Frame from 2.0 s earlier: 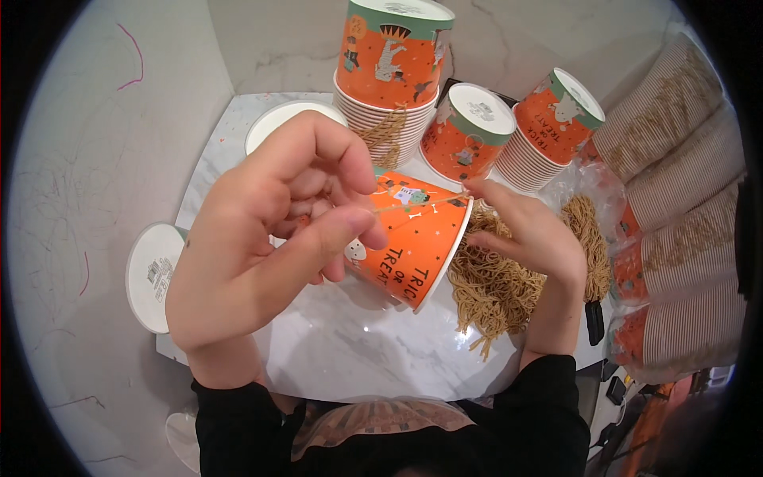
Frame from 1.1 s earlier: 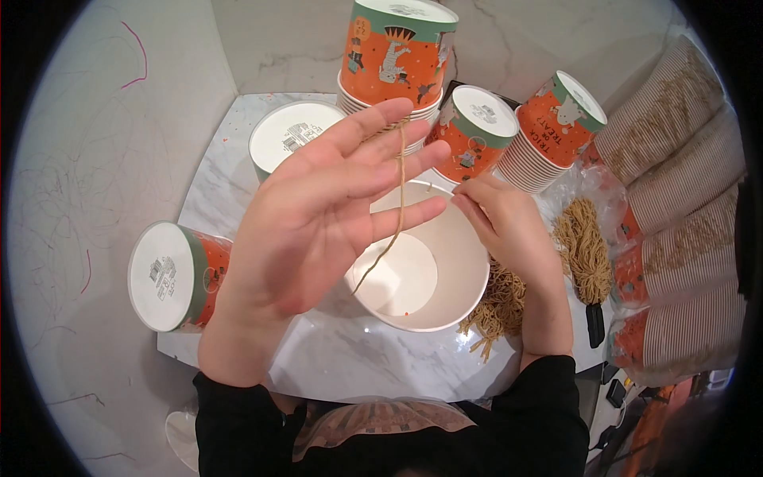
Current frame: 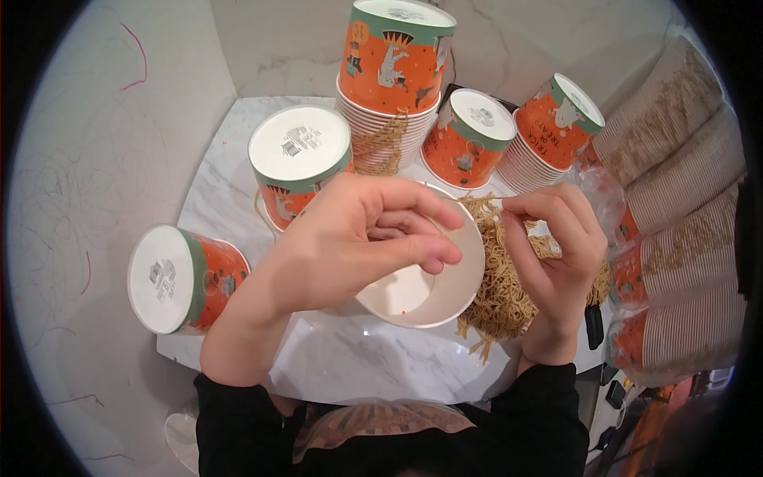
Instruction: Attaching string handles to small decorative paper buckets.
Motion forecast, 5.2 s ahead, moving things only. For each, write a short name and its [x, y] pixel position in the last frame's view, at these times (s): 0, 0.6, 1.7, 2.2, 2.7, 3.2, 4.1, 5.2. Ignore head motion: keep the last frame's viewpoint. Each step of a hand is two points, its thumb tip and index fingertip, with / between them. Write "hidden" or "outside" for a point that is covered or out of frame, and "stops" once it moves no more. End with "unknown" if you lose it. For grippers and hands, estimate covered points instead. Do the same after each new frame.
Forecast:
orange Halloween paper bucket: [417, 265] [417, 265] [410, 241] [415, 245] [401, 244] [393, 250] [408, 295] [447, 302]
tan twine string: [475, 199] [419, 240] [359, 189] [449, 251] [457, 238] [447, 230] [455, 235] [427, 222]
left hand: [443, 250]/[453, 222] [430, 260]/[419, 243] [420, 270]/[437, 244] [436, 272]/[445, 224] [442, 266]/[455, 222] [425, 238]/[439, 219] [451, 246]/[446, 215] [425, 201]/[422, 192]
right hand: [510, 221]/[514, 207] [428, 289]/[421, 240] [506, 259]/[505, 244] [464, 264]/[466, 247] [459, 262]/[460, 243] [454, 254]/[454, 239] [457, 258]/[458, 231] [444, 251]/[435, 236]

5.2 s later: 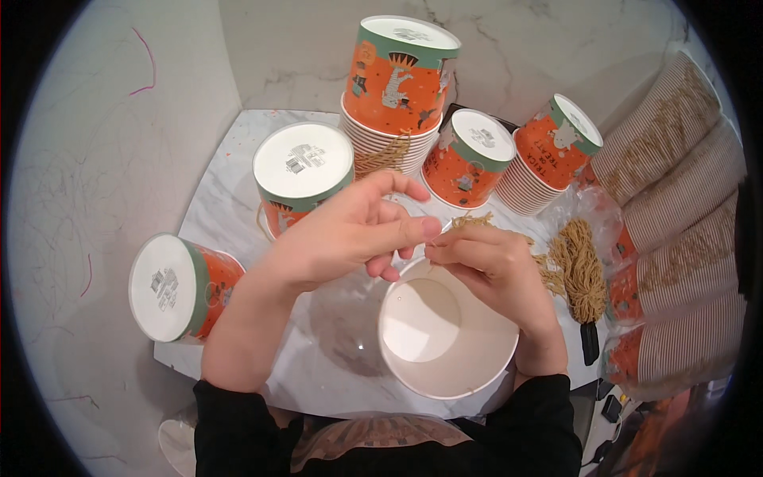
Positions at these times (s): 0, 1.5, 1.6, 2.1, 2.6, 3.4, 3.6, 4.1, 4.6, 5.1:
orange Halloween paper bucket: [446, 320] [441, 325] [441, 325] [444, 328] [437, 326] [433, 328] [432, 329] [431, 329] [429, 332] [435, 306]
tan twine string: [429, 242] [385, 323] [385, 324] [388, 324] [387, 322] [388, 323] [387, 324] [387, 319] [386, 320] [406, 298]
left hand: [428, 223]/[424, 213] [420, 246]/[410, 245] [422, 247]/[416, 244] [415, 256]/[418, 246] [422, 246]/[424, 244] [419, 249]/[418, 249] [419, 255]/[413, 257] [418, 250]/[413, 243] [409, 253]/[409, 246] [447, 232]/[448, 222]
right hand: [444, 271]/[436, 255] [442, 249]/[438, 238] [439, 247]/[437, 238] [441, 253]/[444, 240] [432, 272]/[442, 257] [433, 265]/[439, 257] [431, 269]/[438, 260] [436, 264]/[441, 253] [427, 274]/[428, 261] [467, 241]/[474, 231]

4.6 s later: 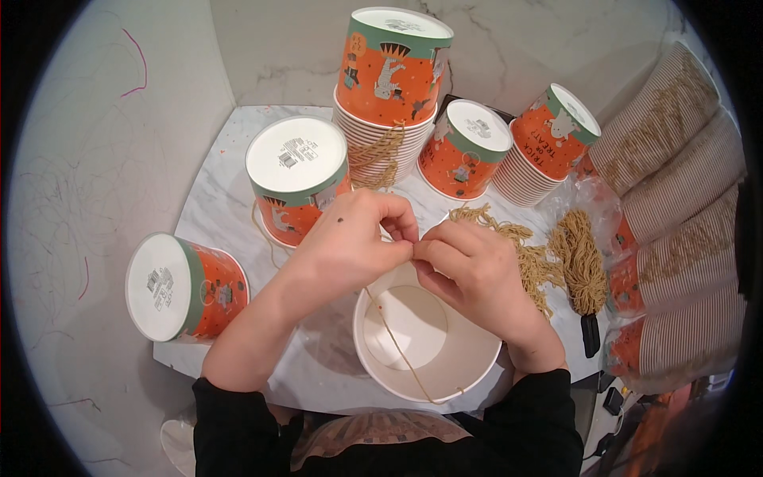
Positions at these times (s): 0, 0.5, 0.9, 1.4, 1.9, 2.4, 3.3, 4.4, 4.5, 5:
orange Halloween paper bucket: [426, 327] [430, 300] [439, 295] [432, 300] [432, 298] [430, 290] [429, 291] [428, 284] [428, 284] [436, 306]
tan twine string: [381, 315] [401, 292] [405, 295] [397, 296] [402, 294] [393, 293] [393, 287] [378, 290] [378, 290] [392, 303]
left hand: [403, 246]/[404, 240] [442, 224]/[442, 213] [446, 222]/[446, 211] [451, 237]/[450, 223] [448, 229]/[448, 217] [445, 218]/[436, 207] [437, 217]/[438, 218] [409, 228]/[402, 230] [410, 228]/[404, 231] [443, 238]/[436, 242]
right hand: [423, 267]/[423, 254] [462, 232]/[469, 223] [468, 229]/[472, 222] [465, 234]/[473, 226] [467, 230]/[476, 221] [458, 230]/[465, 217] [446, 235]/[457, 226] [464, 241]/[471, 234] [465, 243]/[472, 236] [477, 258]/[489, 248]

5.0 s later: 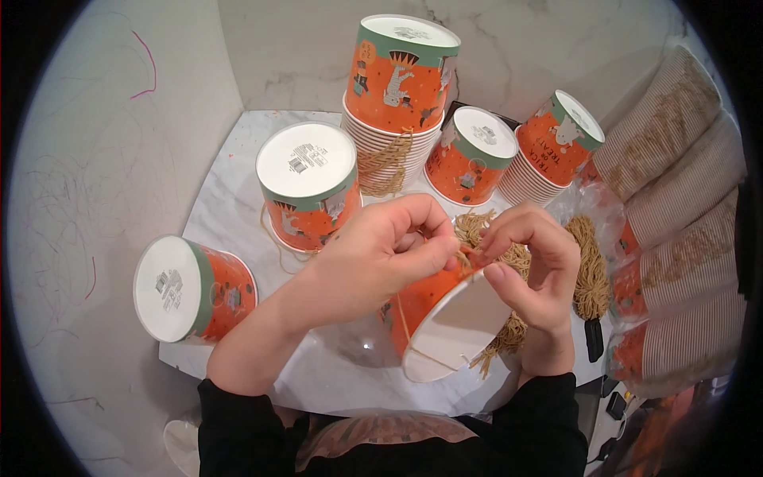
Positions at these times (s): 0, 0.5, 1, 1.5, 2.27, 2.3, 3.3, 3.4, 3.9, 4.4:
orange Halloween paper bucket: [444, 310] [425, 326] [425, 325] [415, 332] [415, 312] [413, 312] [441, 176] [451, 171] [339, 109] [296, 130]
tan twine string: [401, 308] [426, 266] [376, 357] [445, 282] [411, 268] [410, 272] [484, 307] [451, 298] [264, 241] [278, 218]
left hand: [451, 244]/[444, 248] [453, 267]/[444, 271] [455, 271]/[433, 232] [440, 245]/[388, 204] [403, 303]/[411, 258] [400, 297]/[407, 260] [428, 289]/[447, 307] [441, 286]/[453, 303] [269, 210]/[250, 216] [270, 202]/[269, 205]
right hand: [484, 263]/[495, 254] [451, 277]/[457, 267] [454, 300]/[459, 290] [456, 303]/[460, 297] [464, 278]/[467, 274] [461, 280]/[464, 276] [543, 235]/[511, 151] [523, 233]/[512, 152] [361, 183]/[411, 93] [299, 177]/[367, 96]

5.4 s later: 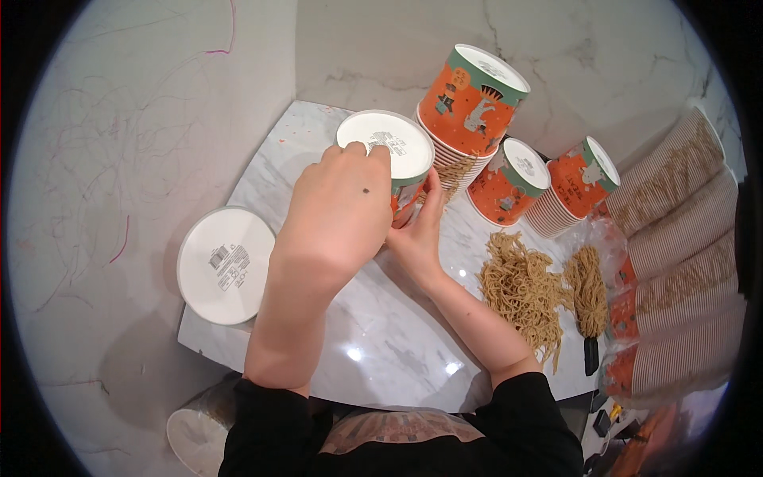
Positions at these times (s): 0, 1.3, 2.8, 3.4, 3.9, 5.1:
orange Halloween paper bucket: [384, 167] [382, 181] [376, 185] stops
orange Halloween paper bucket: [508, 182] [508, 182] [532, 222] [468, 280] [493, 307] [471, 267]
stack of orange paper buckets: [572, 187] [572, 187] [572, 187] [572, 187] [573, 188] [543, 166]
left hand: [361, 187]/[370, 163] [380, 203]/[375, 195] [509, 271]/[494, 247] [422, 318]/[424, 290] [431, 345]/[446, 313] [416, 311]/[408, 250]
right hand: [363, 218]/[432, 165] [477, 208]/[485, 191] [589, 232]/[593, 227] [603, 209]/[588, 214] [609, 203]/[595, 205] [508, 271]/[505, 262]

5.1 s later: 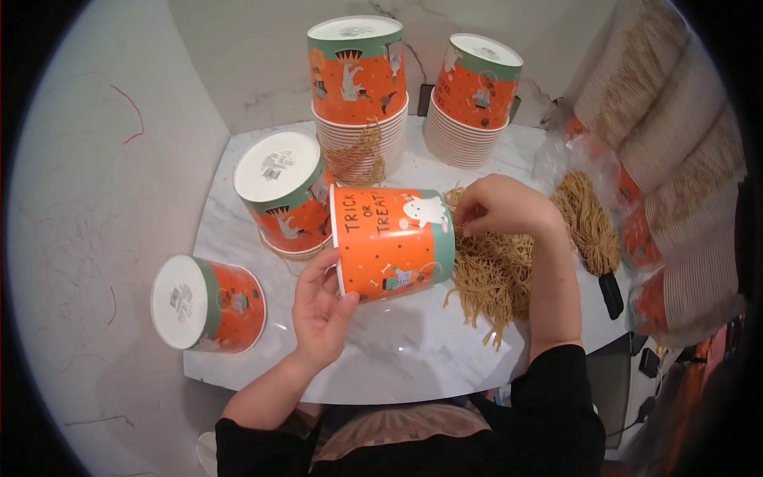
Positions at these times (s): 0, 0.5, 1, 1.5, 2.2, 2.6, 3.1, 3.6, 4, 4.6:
orange Halloween paper bucket: [391, 241] [391, 239] [388, 235] [386, 230] [386, 230] [386, 230] [386, 230] [393, 233] [383, 254] [391, 273]
tan twine string: hidden hidden [462, 218] [449, 346] [437, 305] [417, 322] [384, 302] [398, 275] [381, 294] [366, 296]
left hand: [353, 300]/[320, 243] [361, 306]/[322, 242] [376, 306]/[349, 244] [412, 375]/[422, 367] [412, 332]/[428, 314] [374, 342]/[387, 336] [368, 308]/[372, 301] [385, 296]/[379, 266] [384, 311]/[382, 276] [369, 300]/[368, 291]
right hand: [468, 229]/[463, 219] [477, 222]/[481, 214] [474, 211]/[469, 207] [480, 357]/[477, 337] [488, 291]/[488, 225] [409, 354]/[386, 286] [404, 308]/[395, 296] [414, 279]/[407, 270] [400, 299]/[394, 288] [385, 316]/[374, 298]

